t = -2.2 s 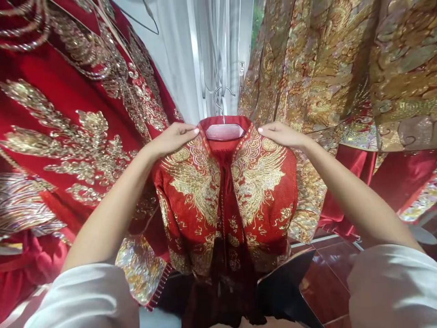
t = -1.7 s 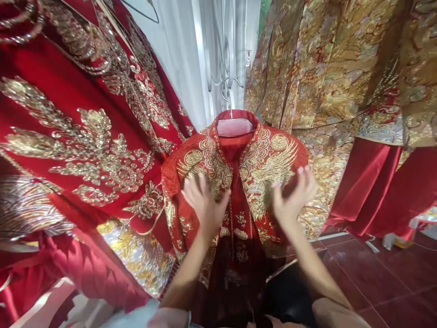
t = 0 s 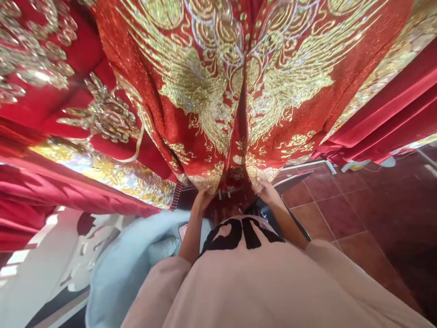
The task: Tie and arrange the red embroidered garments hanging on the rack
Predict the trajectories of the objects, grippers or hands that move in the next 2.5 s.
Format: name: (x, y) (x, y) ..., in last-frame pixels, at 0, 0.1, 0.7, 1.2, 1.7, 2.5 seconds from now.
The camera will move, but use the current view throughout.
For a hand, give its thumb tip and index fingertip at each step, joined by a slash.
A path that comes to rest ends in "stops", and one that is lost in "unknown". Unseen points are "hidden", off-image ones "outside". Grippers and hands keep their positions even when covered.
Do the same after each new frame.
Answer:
red jacket with gold phoenix embroidery: (240, 100) (240, 108) (241, 115) stops
left hand: (213, 185)/(213, 184) (218, 189)/(218, 188) (236, 185)/(231, 179) (236, 185)/(231, 179) (235, 184)/(230, 178) (235, 185)/(231, 183)
right hand: (257, 179)/(257, 178) (254, 183)/(253, 182) (243, 188)/(241, 182) (242, 186)/(243, 181) (242, 186)/(244, 185) (239, 189)/(239, 192)

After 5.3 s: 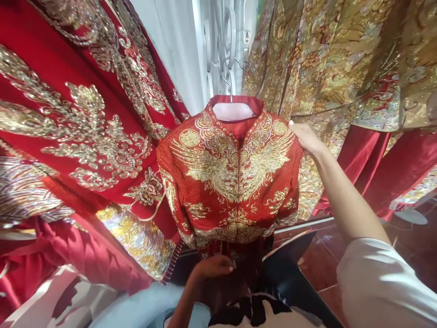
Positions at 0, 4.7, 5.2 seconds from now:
red jacket with gold phoenix embroidery: (234, 175) (292, 212) (296, 231)
red pleated drawstring skirt: (236, 255) hidden (236, 195)
right hand: (289, 121)/(279, 137) (307, 195)/(302, 199) unknown

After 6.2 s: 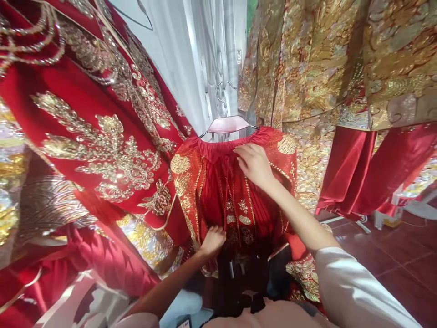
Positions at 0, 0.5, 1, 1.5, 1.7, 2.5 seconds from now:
left hand: (223, 235)/(222, 239) (232, 176)/(234, 170) (224, 190)/(227, 185) (225, 191)/(230, 191) (220, 189)/(225, 191) (204, 191)/(211, 191)
right hand: (239, 159)/(233, 153) (249, 178)/(247, 178) (240, 222)/(251, 229) (231, 189)/(232, 197) (232, 203)/(237, 213) (231, 210)/(231, 214)

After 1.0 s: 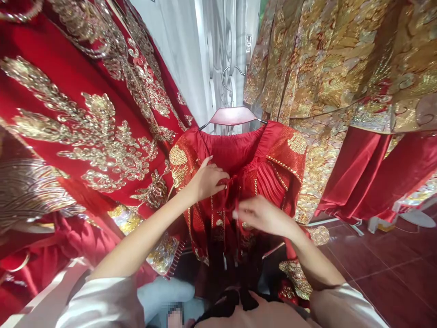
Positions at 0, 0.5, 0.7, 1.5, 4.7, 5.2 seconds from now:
left hand: (223, 186)/(227, 182) (224, 187)/(229, 189) (219, 186)/(224, 188) (202, 187)/(210, 187) (224, 163)/(221, 157) (267, 121)/(258, 126)
right hand: (238, 222)/(250, 229) (230, 186)/(231, 195) (230, 200)/(235, 211) (229, 207)/(228, 211) (290, 134)/(287, 142) (309, 134)/(301, 120)

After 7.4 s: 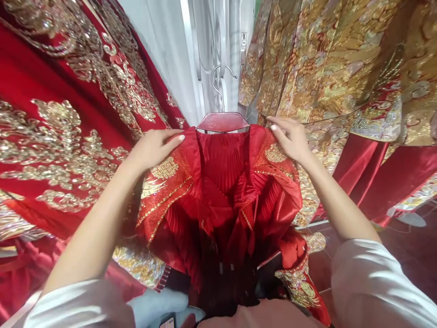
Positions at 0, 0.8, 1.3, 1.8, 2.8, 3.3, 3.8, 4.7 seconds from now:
red pleated drawstring skirt: (222, 200) (222, 193) (229, 193) (230, 196) (227, 196) (223, 195) (224, 197) (227, 204)
left hand: (180, 137)/(177, 141) (235, 223)/(236, 229) (224, 252)/(225, 253) (225, 243)/(228, 249) (210, 234)/(208, 229) (240, 213)/(236, 207) (229, 211)/(232, 218) (229, 222)/(225, 235)
right hand: (273, 131)/(269, 135) (241, 232)/(235, 230) (224, 250)/(224, 256) (229, 237)/(228, 244) (235, 241)/(241, 253) (232, 247)/(234, 260) (248, 226)/(245, 236) (233, 218)/(236, 216)

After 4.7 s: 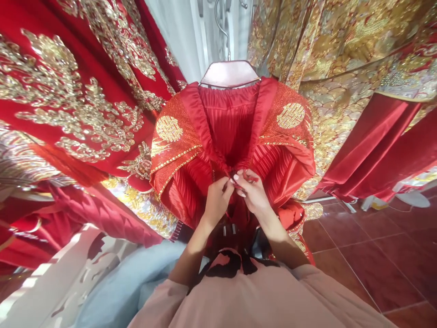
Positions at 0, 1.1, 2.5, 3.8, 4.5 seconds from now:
red pleated drawstring skirt: (231, 164) (229, 176) (229, 170) stops
left hand: (232, 181)/(229, 193) (182, 139)/(182, 141) (231, 133)/(229, 138) (213, 132)/(211, 134) (218, 123)/(211, 132)
right hand: (236, 174)/(240, 175) (289, 99)/(294, 71) (230, 134)/(224, 130) (253, 128)/(261, 131) (256, 122)/(260, 125)

